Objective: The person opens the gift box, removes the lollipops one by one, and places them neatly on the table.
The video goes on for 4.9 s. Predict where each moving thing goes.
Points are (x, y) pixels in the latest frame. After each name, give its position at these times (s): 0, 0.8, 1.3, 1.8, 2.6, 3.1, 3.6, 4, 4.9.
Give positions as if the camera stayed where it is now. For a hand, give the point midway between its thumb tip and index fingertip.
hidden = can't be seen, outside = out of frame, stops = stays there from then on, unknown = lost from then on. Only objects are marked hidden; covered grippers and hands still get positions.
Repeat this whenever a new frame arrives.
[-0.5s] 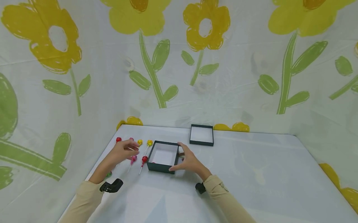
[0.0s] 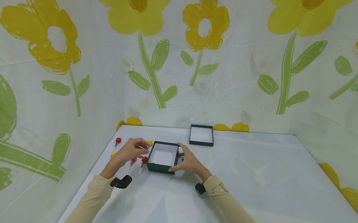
red lollipop with white stick: hidden hidden hidden hidden (168, 162) (168, 161) (164, 157) (165, 153) (161, 155)
left hand: (148, 149) (163, 153) (167, 159) (166, 162) (169, 160) (169, 159) (167, 154) (164, 151) (162, 150)

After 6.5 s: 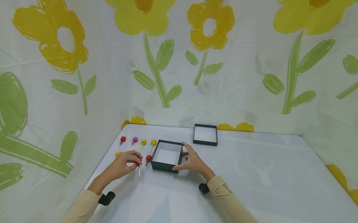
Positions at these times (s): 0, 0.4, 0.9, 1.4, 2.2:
red lollipop with white stick: (138, 164) (129, 170) (123, 173) (121, 175) hidden
left hand: (138, 167) (129, 172) (123, 176) (120, 179) unknown

